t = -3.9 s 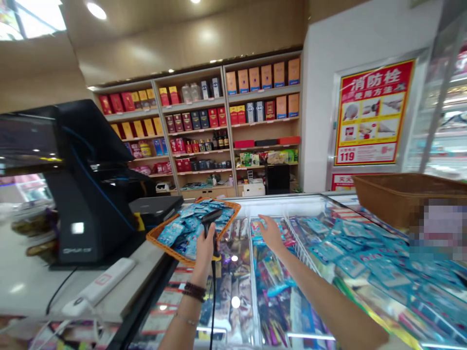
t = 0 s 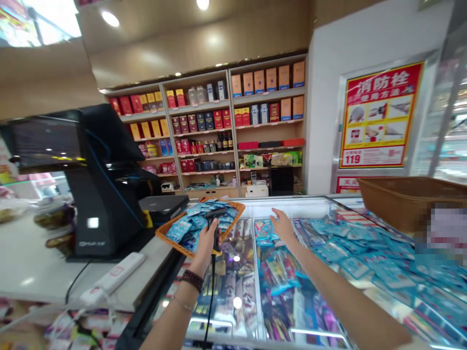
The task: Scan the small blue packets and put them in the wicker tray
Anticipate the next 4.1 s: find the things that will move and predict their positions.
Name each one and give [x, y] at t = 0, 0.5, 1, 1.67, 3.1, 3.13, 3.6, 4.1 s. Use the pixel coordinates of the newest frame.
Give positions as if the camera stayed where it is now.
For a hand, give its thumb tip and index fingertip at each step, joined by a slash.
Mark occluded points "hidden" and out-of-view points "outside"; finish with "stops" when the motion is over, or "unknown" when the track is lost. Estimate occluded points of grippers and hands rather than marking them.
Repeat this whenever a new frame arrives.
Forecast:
black handheld barcode scanner: [215, 219] [193, 225] [194, 225] [252, 240] [268, 224] [269, 223] [234, 217] [196, 226]
small blue packet: hidden [221, 223] [224, 223] [278, 241] hidden hidden hidden hidden
left hand: [222, 214]/[217, 230] [194, 221]/[198, 237] [197, 219]/[198, 237] [259, 239]/[252, 254] [276, 221]/[268, 235] [278, 221]/[269, 236] [241, 215]/[235, 230] [202, 219]/[200, 238]
right hand: [270, 216]/[268, 209] [226, 223]/[225, 219] [231, 224]/[227, 228] [287, 242]/[282, 248] [361, 233]/[353, 235] [361, 233]/[353, 234] [297, 219]/[292, 216] [226, 216]/[228, 218]

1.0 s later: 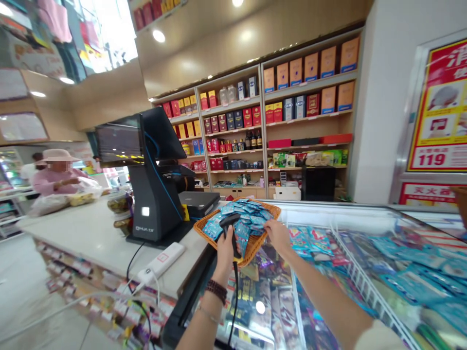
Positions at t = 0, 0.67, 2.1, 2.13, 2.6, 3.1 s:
black handheld barcode scanner: [230, 225] [296, 251] [318, 235] [320, 234] [275, 222] [232, 226]
small blue packet: [258, 226] [325, 256] hidden hidden hidden hidden
left hand: [233, 219]/[233, 237] [307, 252]/[295, 267] [332, 233]/[316, 249] [334, 234]/[317, 249] [286, 221]/[275, 236] [238, 219]/[235, 238]
right hand: [266, 227]/[260, 231] [338, 260]/[331, 265] outside/[450, 268] outside/[450, 267] [352, 233]/[343, 228] [259, 218]/[261, 220]

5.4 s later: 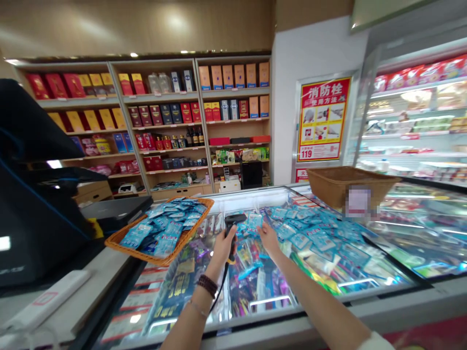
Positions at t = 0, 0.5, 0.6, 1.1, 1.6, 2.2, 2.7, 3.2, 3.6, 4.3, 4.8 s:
black handheld barcode scanner: [232, 224] [249, 217] [249, 217] [210, 209] [159, 222] [150, 228] [163, 230] [215, 224] [234, 228] [236, 226] [240, 219]
small blue packet: [253, 224] [286, 216] [295, 214] hidden hidden hidden hidden hidden hidden hidden hidden
small blue packet: hidden hidden hidden hidden hidden [178, 230] [190, 221] [245, 221] [258, 221] [258, 220] [292, 211]
left hand: [239, 222]/[233, 237] [256, 214]/[250, 228] [256, 213]/[250, 226] [217, 203]/[213, 219] [166, 216]/[165, 234] [151, 223]/[158, 241] [170, 221]/[165, 240] [222, 220]/[217, 235] [240, 226]/[237, 242] [241, 227]/[237, 240] [247, 216]/[241, 230]

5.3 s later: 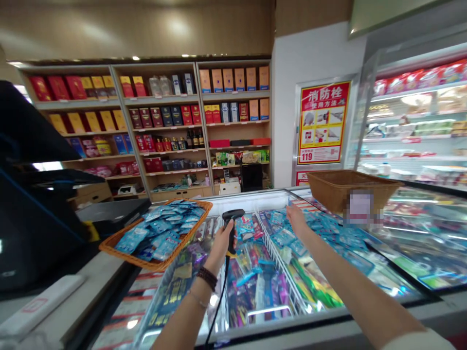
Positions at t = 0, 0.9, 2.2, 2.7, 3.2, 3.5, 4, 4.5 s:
black handheld barcode scanner: [231, 219] [143, 238] [225, 234] [228, 233] [227, 229] [234, 223] [236, 220] [187, 217]
small blue packet: hidden [168, 245] hidden hidden [254, 228] [287, 215] hidden hidden
left hand: [235, 217]/[232, 231] [148, 233]/[150, 252] [231, 232]/[229, 247] [233, 231]/[232, 245] [234, 228]/[231, 243] [242, 219]/[236, 236] [243, 215]/[238, 232] [193, 214]/[191, 230]

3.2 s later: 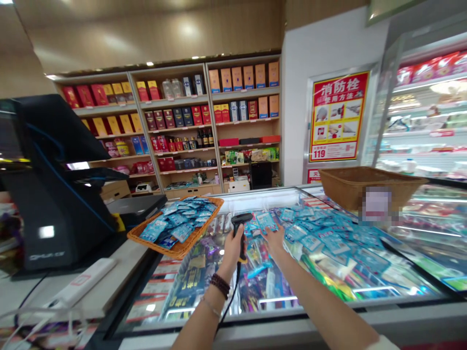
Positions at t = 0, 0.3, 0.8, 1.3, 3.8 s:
black handheld barcode scanner: [239, 223] [246, 217] [248, 214] [202, 211] [239, 229]
small blue packet: [265, 224] [297, 212] hidden hidden hidden
left hand: [246, 221]/[243, 236] [253, 214]/[247, 230] [254, 210]/[250, 226] [208, 208]/[206, 222] [245, 226]/[240, 242]
right hand: [263, 222]/[273, 222] [290, 207]/[299, 209] [284, 203]/[288, 202] [236, 204]/[241, 200] [261, 223]/[267, 226]

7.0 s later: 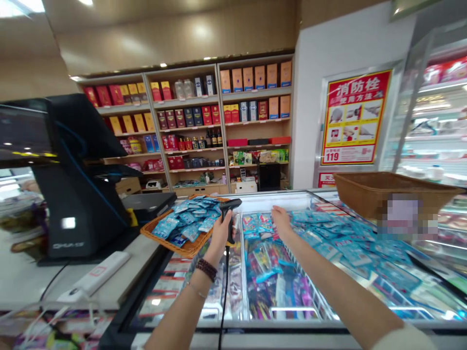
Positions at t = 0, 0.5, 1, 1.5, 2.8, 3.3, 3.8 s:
black handheld barcode scanner: [228, 209] [183, 217] [186, 223] [225, 227] [252, 224] [269, 218] [246, 209]
small blue packet: hidden [208, 225] [208, 224] hidden [278, 227] [327, 218] hidden
left hand: [235, 208]/[231, 221] [187, 214]/[187, 231] [192, 216]/[189, 234] [231, 223]/[224, 238] [261, 221]/[253, 236] [276, 214]/[269, 228] [254, 207]/[249, 221]
right hand: [269, 208]/[269, 208] [210, 224]/[210, 214] [211, 225]/[210, 217] unknown

